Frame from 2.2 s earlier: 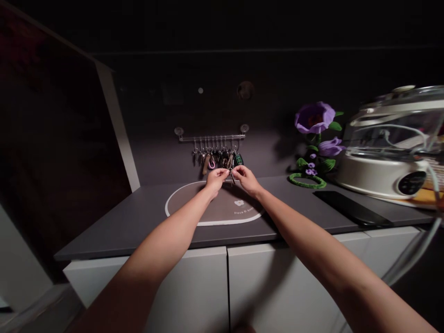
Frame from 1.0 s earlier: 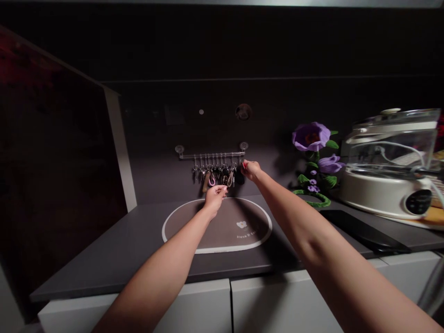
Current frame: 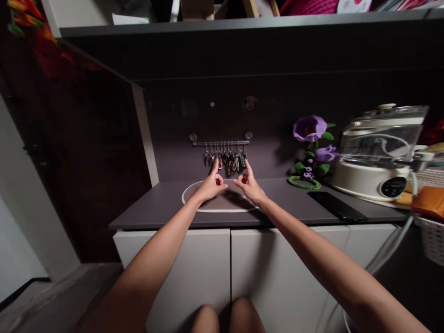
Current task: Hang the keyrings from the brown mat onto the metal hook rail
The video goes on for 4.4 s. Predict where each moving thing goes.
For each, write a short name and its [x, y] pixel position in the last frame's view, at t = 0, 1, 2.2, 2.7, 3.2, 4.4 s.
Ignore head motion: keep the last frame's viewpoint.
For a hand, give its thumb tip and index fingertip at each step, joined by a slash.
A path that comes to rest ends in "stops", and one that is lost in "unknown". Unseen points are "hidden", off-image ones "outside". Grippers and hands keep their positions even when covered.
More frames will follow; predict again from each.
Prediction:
bunch of assorted keyrings: [230, 162] [230, 162] [226, 158] [227, 144] hidden [208, 190]
left hand: [228, 187]/[216, 160] [213, 171]/[202, 160] [208, 151]/[216, 150] unknown
right hand: [234, 181]/[244, 162] [243, 164]/[249, 158] [242, 150]/[239, 152] [236, 135]/[235, 136] unknown

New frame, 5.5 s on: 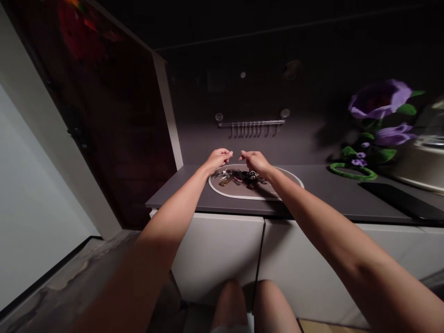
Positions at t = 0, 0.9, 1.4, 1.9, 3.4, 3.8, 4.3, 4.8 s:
small keyring with silver keys: [217, 175] [222, 172] [222, 171] [224, 163] [233, 138] stops
left hand: [234, 153]/[231, 157] [222, 171]/[221, 173] [222, 165]/[222, 167] [224, 158]/[223, 159] [224, 160]/[225, 164] stops
right hand: [240, 150]/[241, 159] [226, 171]/[225, 171] [226, 171]/[225, 170] [227, 162]/[226, 162] [234, 132]/[233, 132] [234, 134]/[233, 134] [235, 139]/[234, 139] [234, 144]/[234, 143]

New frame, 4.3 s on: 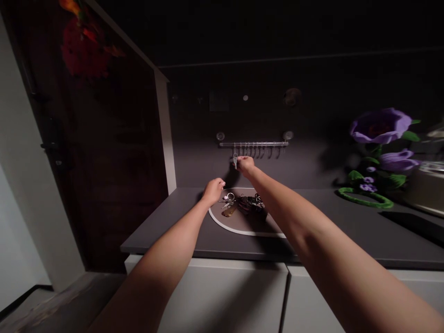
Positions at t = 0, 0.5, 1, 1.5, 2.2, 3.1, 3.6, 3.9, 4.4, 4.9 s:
keyring with dark-headed key: [228, 199] [228, 199] [228, 199] [228, 199] [230, 198] [231, 191] [233, 191] [235, 188] [243, 165] [239, 160]
left hand: [223, 182]/[225, 187] [223, 184]/[225, 187] [226, 190]/[228, 190] [233, 199]/[233, 200] [233, 191]/[233, 192] [230, 181]/[228, 183] [233, 182]/[230, 183] [234, 181]/[231, 182] [231, 184]/[231, 188] [230, 184]/[231, 187]
right hand: [237, 159]/[236, 159] [236, 165]/[236, 164] [235, 192]/[234, 192] [239, 195]/[236, 195] [236, 195]/[233, 193] [233, 185]/[234, 187] [235, 183]/[236, 184] [237, 180]/[239, 182] [243, 158]/[247, 162] [242, 152]/[244, 153]

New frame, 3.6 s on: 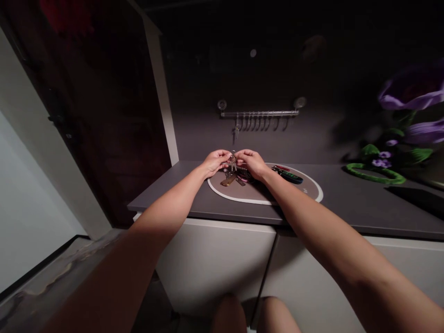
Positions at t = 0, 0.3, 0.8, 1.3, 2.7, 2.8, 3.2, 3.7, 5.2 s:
keyring with dark-headed key: [232, 162] [234, 159] [244, 136] [241, 131] [242, 136] stops
keyring with pink loop strap: [241, 180] [241, 180] [241, 180] [241, 180] [241, 180] [241, 180] [241, 180] [239, 179] [230, 166]
left hand: [233, 154]/[230, 155] [234, 153]/[232, 154] [231, 156]/[232, 161] [231, 156]/[231, 160] [226, 160]/[229, 160] [227, 162]/[229, 161] [230, 167]/[230, 169] [230, 166]/[230, 168] [228, 148]/[227, 149]
right hand: [235, 155]/[236, 156] [237, 151]/[239, 153] [246, 128]/[250, 133] [246, 123]/[248, 123] [240, 144]/[242, 142] [238, 153]/[238, 151] [238, 166]/[234, 167] [237, 168]/[233, 168] [230, 155]/[229, 156]

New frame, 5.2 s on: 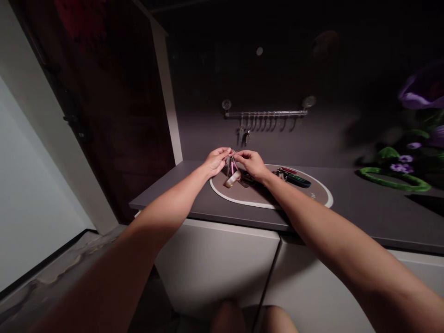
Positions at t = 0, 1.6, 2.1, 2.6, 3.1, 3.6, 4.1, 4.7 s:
keyring with pink loop strap: [232, 166] [259, 138] [255, 135] [255, 137] [255, 139] stops
left hand: [231, 149]/[230, 150] [243, 157]/[243, 159] [244, 158]/[243, 160] [243, 157]/[242, 160] [242, 157]/[241, 158] [245, 154]/[244, 153] [245, 165]/[242, 167] [241, 171]/[241, 174]
right hand: [233, 156]/[233, 157] [257, 125]/[260, 131] [255, 125]/[257, 127] unknown

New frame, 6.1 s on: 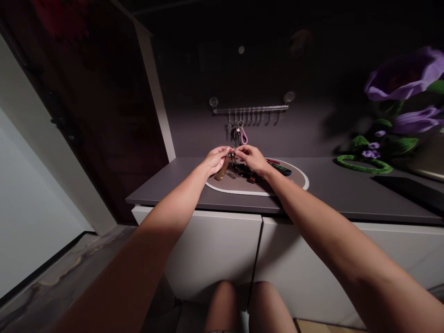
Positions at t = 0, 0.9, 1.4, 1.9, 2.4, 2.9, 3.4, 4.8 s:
keyring with brown fob: [223, 168] [231, 164] [241, 143] [241, 140] stops
left hand: [231, 148]/[231, 149] [234, 148]/[234, 149] [234, 154]/[236, 157] [233, 154]/[234, 158] [232, 153]/[233, 157] [231, 153]/[232, 154] [233, 153]/[233, 154] [237, 164]/[235, 166]
right hand: [235, 151]/[234, 153] [241, 145]/[243, 147] [249, 126]/[251, 128] unknown

